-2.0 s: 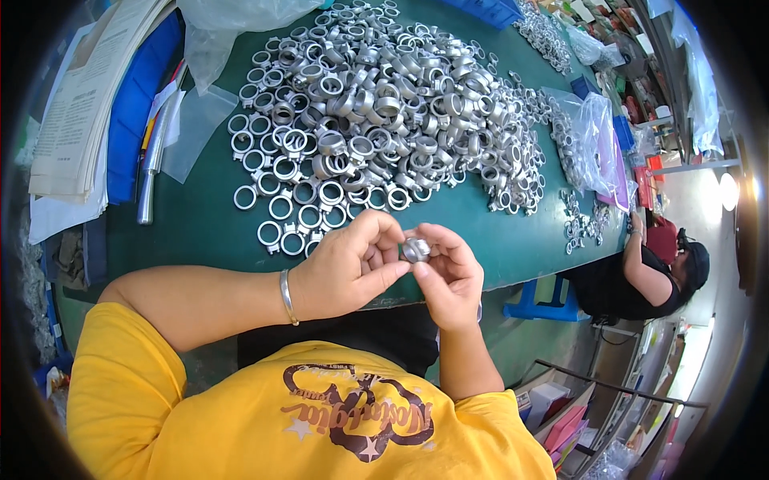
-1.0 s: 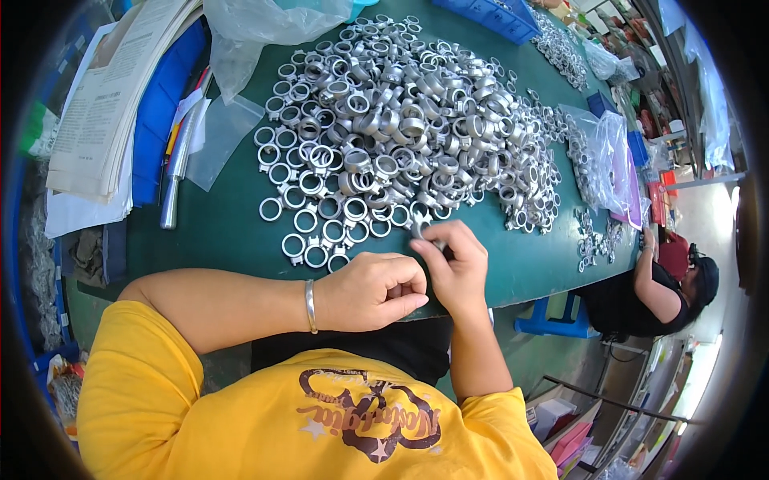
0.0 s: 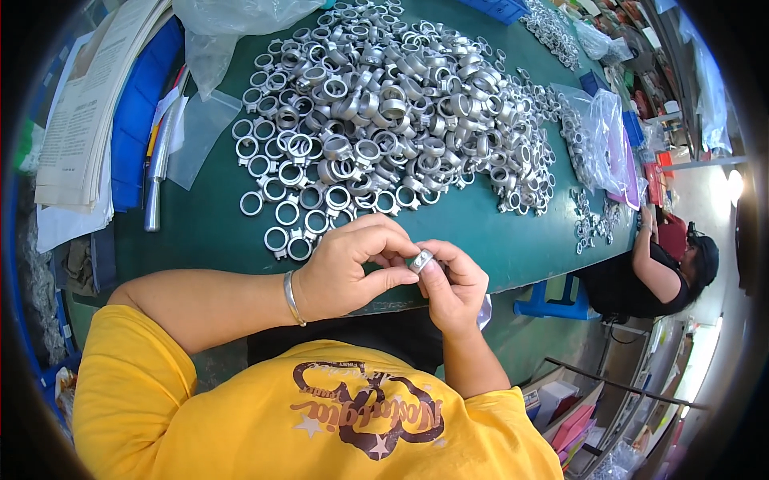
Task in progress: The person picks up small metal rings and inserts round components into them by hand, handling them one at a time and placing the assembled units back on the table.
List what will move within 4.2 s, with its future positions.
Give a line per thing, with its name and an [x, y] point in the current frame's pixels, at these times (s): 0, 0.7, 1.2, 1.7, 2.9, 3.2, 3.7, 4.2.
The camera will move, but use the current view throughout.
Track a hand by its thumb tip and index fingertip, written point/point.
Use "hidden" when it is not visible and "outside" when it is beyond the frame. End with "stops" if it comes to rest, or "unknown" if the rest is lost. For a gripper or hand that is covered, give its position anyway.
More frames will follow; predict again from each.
silver metal ring with tab: [421, 260] [442, 254] hidden hidden hidden hidden hidden hidden
silver metal ring with tab: hidden hidden [411, 193] [417, 249] [478, 226] [468, 239] [451, 262] hidden
silver metal ring with tab: hidden hidden hidden [410, 216] [410, 216] [409, 222] [403, 244] [406, 254]
left hand: [409, 276]/[412, 255] [404, 264]/[408, 255] [402, 263]/[406, 257] [407, 256]/[410, 240] [391, 239]/[392, 230] [390, 239]/[391, 226] [400, 265]/[407, 227] [394, 257]/[402, 243]
right hand: [421, 263]/[420, 249] [446, 254]/[426, 246] [418, 196]/[426, 186] [419, 252]/[435, 237] [490, 231]/[478, 200] [415, 219]/[421, 212] [418, 254]/[430, 237] [406, 262]/[417, 247]

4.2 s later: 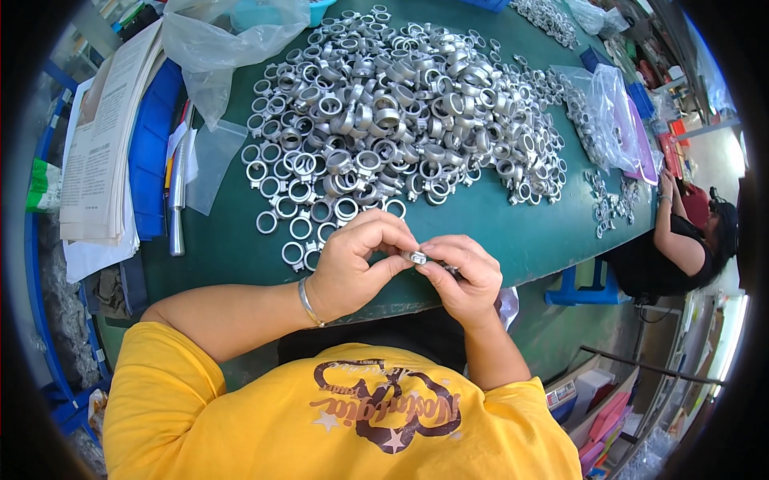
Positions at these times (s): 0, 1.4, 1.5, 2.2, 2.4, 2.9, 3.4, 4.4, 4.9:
silver metal ring with tab: hidden [368, 189] [366, 193] [375, 198] [375, 195] [372, 191] [421, 169] hidden hidden
silver metal ring with tab: hidden hidden hidden hidden hidden hidden [336, 168] [400, 184] [441, 178]
silver metal ring with tab: hidden hidden hidden hidden hidden hidden hidden [346, 182] [345, 167]
left hand: [407, 260]/[412, 246] [359, 194]/[364, 167] [359, 194]/[362, 170] [370, 219]/[362, 202] [372, 219]/[365, 204] [369, 211]/[370, 200] [337, 176]/[331, 154] [346, 195]/[344, 171] [339, 173]/[340, 166]
right hand: [419, 264]/[428, 248] [381, 206]/[379, 188] [380, 206]/[377, 188] [383, 198]/[374, 180] [380, 198]/[374, 181] [386, 185]/[374, 178] [435, 166]/[426, 147] [396, 186]/[386, 189] [471, 178]/[435, 171]

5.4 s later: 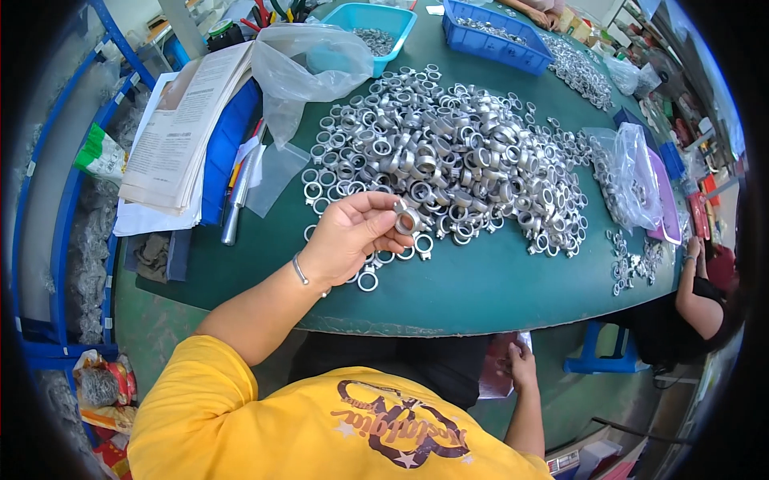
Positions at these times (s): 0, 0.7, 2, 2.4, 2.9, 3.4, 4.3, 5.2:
silver metal ring with tab: [406, 220] [414, 226] [414, 224] [420, 226] [452, 220] hidden hidden hidden
silver metal ring with tab: hidden hidden hidden hidden hidden [395, 206] [404, 232] hidden
left hand: [392, 213]/[405, 203] [401, 237]/[404, 222] [406, 232]/[407, 208] [409, 235]/[407, 220] [381, 204]/[378, 194] [394, 214]/[390, 196] [397, 211]/[399, 222] [378, 200]/[377, 195]
right hand: [515, 345]/[513, 345] [426, 236]/[431, 222] [414, 236]/[420, 221] [424, 230]/[430, 218] [446, 220]/[431, 211] [415, 232]/[421, 213] [407, 244]/[416, 221] [526, 187]/[522, 186]

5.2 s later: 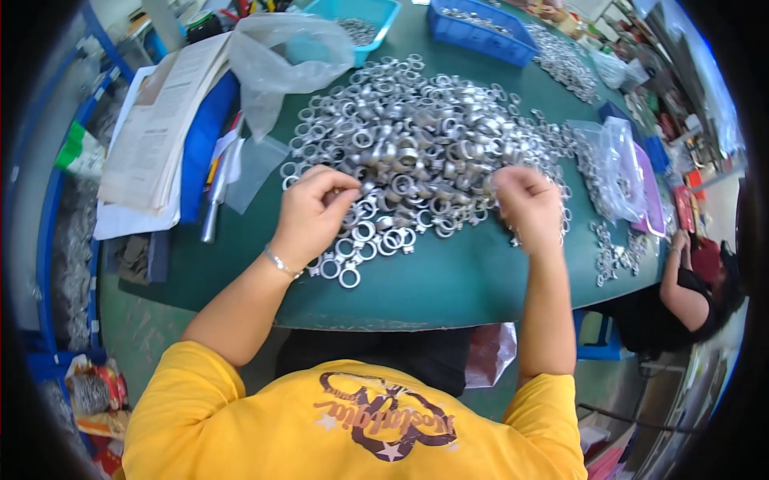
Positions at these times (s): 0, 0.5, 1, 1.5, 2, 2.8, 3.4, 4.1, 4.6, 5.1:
silver metal ring with tab: [364, 190] [388, 223] [388, 214] [398, 218] [412, 203] hidden hidden hidden hidden hidden
left hand: [355, 195]/[355, 190] [384, 237]/[382, 220] [382, 232]/[379, 214] [379, 226]/[376, 210] [362, 230]/[358, 205] [367, 219]/[371, 199] [369, 216]/[376, 205] [377, 228]/[377, 205] [373, 229]/[381, 200] [341, 199]/[336, 189]
right hand: [507, 178]/[503, 176] [393, 226]/[389, 209] [390, 228]/[403, 200] [396, 219]/[392, 206] [417, 215]/[391, 189] [429, 197]/[416, 190] [390, 228]/[401, 214] [382, 234]/[389, 219] [392, 227]/[387, 204] [437, 193]/[431, 202]

